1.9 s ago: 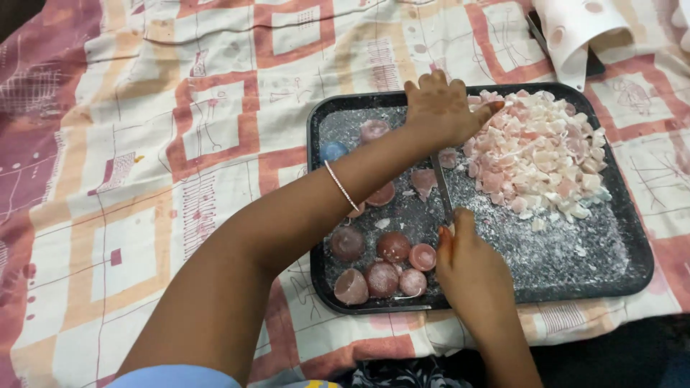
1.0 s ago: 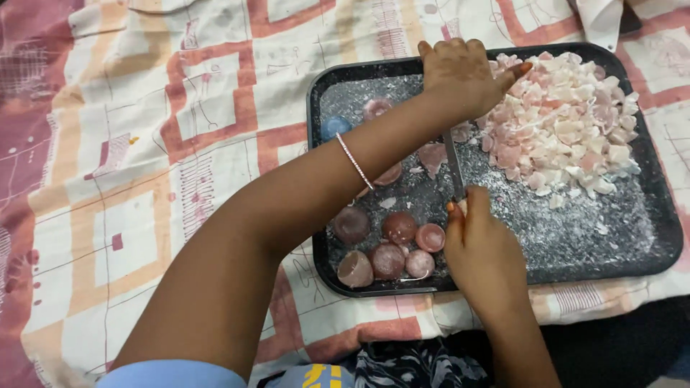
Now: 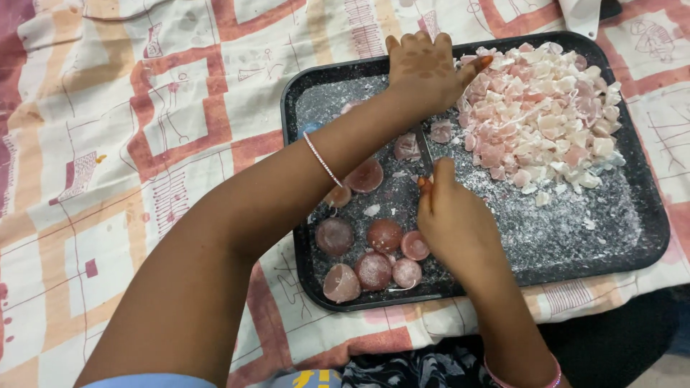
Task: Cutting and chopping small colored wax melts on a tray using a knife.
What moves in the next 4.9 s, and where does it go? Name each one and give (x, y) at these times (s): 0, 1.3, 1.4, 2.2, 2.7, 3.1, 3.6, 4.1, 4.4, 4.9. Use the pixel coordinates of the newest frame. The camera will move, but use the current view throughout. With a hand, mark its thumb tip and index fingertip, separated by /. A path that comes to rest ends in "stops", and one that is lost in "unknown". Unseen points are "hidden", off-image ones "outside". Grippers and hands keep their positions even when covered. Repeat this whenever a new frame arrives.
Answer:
knife with cream handle: (427, 162) (424, 167) (424, 168) (420, 171) (420, 157) (420, 154) (424, 145) (430, 136) (458, 136) (469, 134)
pink wax melt chunk: (408, 148) (408, 148) (408, 148) (408, 148) (408, 148) (408, 148) (408, 148) (414, 138) (411, 136) (420, 140)
left hand: (491, 60)/(440, 47) (472, 63)/(422, 27) (470, 61)/(419, 32) (474, 62)/(424, 41) (479, 60)/(432, 66) unknown
right hand: (425, 184)/(440, 174) (424, 189)/(441, 185) (425, 192)/(441, 189) (421, 196)/(441, 195) (425, 187)/(438, 178) (428, 179)/(436, 173) (424, 168)/(443, 161) (426, 164)/(439, 162) (445, 157)/(443, 161) (479, 146)/(460, 137)

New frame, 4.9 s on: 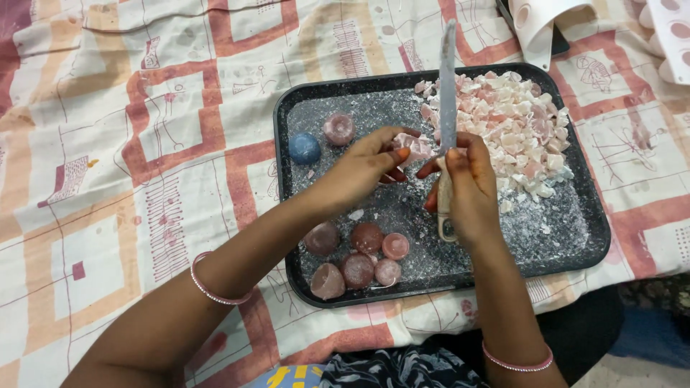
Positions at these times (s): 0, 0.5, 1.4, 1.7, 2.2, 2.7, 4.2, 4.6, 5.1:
knife with cream handle: (446, 140) (432, 143) (431, 132) (416, 140) (415, 147) (517, 135) (424, 186) (415, 184) (411, 184)
pink wax melt chunk: (405, 144) (411, 150) (420, 147) (416, 155) (415, 160) (413, 165) (397, 152) (396, 151) (390, 149)
left hand: (401, 153)/(414, 133) (418, 152)/(424, 141) (436, 157)/(424, 135) (436, 98)/(437, 102) (390, 59)/(400, 117) (411, 83)/(411, 100) (384, 158)/(388, 141) (383, 156)/(389, 144) (460, 79)/(404, 83)
right hand: (455, 150)/(439, 143) (405, 170)/(430, 174) (418, 157)/(430, 167) (414, 158)/(414, 180) (418, 152)/(417, 178) (541, 116)/(500, 159) (425, 206)/(435, 183) (412, 209)/(426, 203) (408, 209)/(422, 204)

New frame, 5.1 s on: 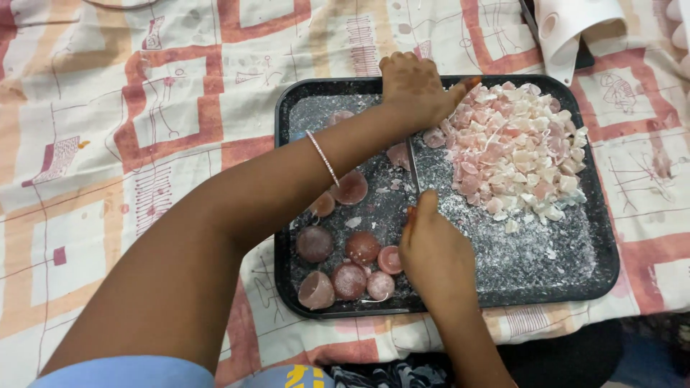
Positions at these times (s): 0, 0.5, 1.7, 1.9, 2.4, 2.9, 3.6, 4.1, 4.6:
knife with cream handle: (416, 189) (412, 189) (410, 179) (407, 173) (407, 159) (411, 172) (417, 189) (416, 188) (414, 180)
left hand: (478, 81)/(419, 80) (481, 105)/(420, 100) (474, 84)/(430, 101) (471, 85)/(425, 106) (467, 82)/(416, 101) (481, 83)/(422, 68) (467, 80)/(417, 51) (475, 78)/(423, 79) (471, 92)/(425, 82)
right hand: (411, 215)/(426, 211) (410, 216)/(425, 217) (410, 210)/(418, 208) (414, 211)/(417, 200) (413, 192)/(419, 184) (409, 194)/(422, 193) (413, 201)/(434, 206) (413, 204)/(431, 219) (410, 193)/(429, 210)

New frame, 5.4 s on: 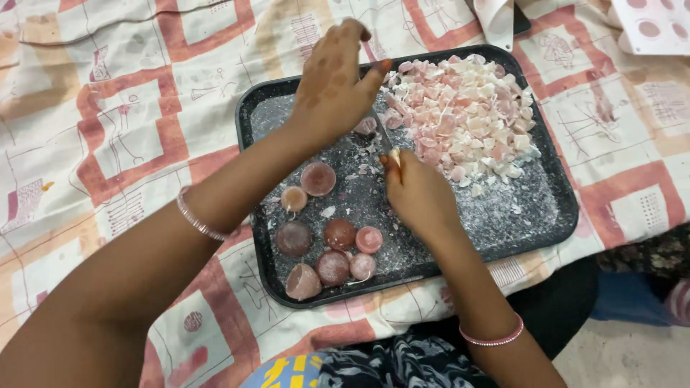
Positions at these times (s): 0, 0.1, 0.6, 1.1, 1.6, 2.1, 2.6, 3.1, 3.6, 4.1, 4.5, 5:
knife with cream handle: (389, 145) (393, 143) (413, 172) (463, 104) (433, 136) (443, 137) (437, 147) (431, 152) (452, 120) (486, 124) (469, 115) (445, 145)
pink wax melt chunk: (367, 126) (367, 126) (386, 148) (388, 152) (398, 143) (407, 146) (403, 158) (413, 168) (388, 129) (397, 159) (397, 148) (414, 156)
left hand: (387, 66)/(361, 43) (378, 96)/(347, 69) (380, 137)/(392, 125) (391, 157)/(406, 120) (379, 130)/(405, 118) (407, 152)/(412, 120) (411, 167)/(419, 140) (415, 179)/(413, 178) (399, 126)/(407, 113) (408, 170)/(411, 137) (404, 150)/(416, 129) (415, 152)/(420, 129)
right hand: (388, 160)/(399, 171) (390, 158)/(399, 172) (424, 180)/(410, 210) (475, 118)/(460, 116) (403, 157)/(429, 146) (411, 155)/(448, 153) (406, 159)/(451, 165) (419, 167)/(442, 164) (458, 125)/(468, 148) (507, 115)/(493, 143) (459, 122)/(476, 142) (409, 158)/(450, 159)

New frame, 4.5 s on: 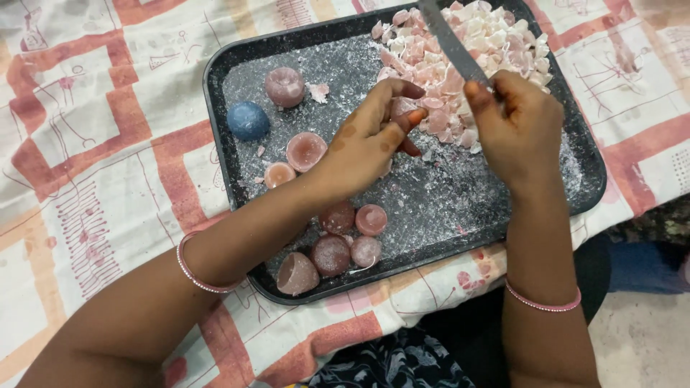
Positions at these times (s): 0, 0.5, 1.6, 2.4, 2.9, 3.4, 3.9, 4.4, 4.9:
knife with cream handle: (477, 79) (453, 111) (464, 109) (470, 112) (464, 114) (460, 114) (456, 115) (447, 117) (442, 111)
pink wax melt chunk: (404, 110) (425, 119) (427, 113) (436, 119) (440, 124) (439, 124) (432, 121) (436, 127) (433, 116)
left hand: (408, 117)/(420, 94) (422, 118)/(424, 94) (428, 128)/(427, 91) (434, 136)/(441, 118) (441, 141)/(445, 124) (443, 141)/(445, 129) (437, 126)/(440, 125) (438, 133)/(440, 133) (441, 125)/(436, 132)
right hand: (467, 85)/(484, 110) (412, 129)/(459, 128) (423, 117)/(477, 129) (416, 128)/(485, 140) (431, 130)/(473, 122) (430, 129)/(470, 126) (423, 128)/(466, 132) (429, 138)/(458, 135) (431, 140)/(452, 119)

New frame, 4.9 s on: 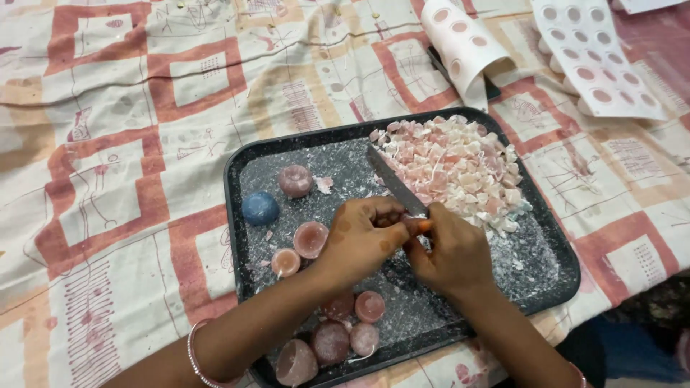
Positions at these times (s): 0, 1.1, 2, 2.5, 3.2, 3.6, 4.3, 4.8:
knife with cream handle: (420, 211) (434, 228) (430, 220) (438, 214) (449, 218) (453, 219) (441, 224) (436, 227)
pink wax melt chunk: (413, 219) (413, 222) (414, 222) (415, 223) (424, 220) (425, 221) (414, 229) (419, 237)
left hand: (420, 227)/(416, 232) (400, 220)/(408, 221) (415, 230)/(415, 223) (421, 235)/(412, 217) (414, 222)/(419, 216) (412, 220)/(414, 208) (423, 243)/(418, 229) (427, 247)/(428, 240)
right hand: (413, 235)/(430, 218) (411, 251)/(445, 242) (414, 240)/(436, 229) (414, 227)/(449, 228) (407, 238)/(453, 230) (410, 234)/(458, 233) (407, 235)/(453, 230) (410, 242)/(447, 232)

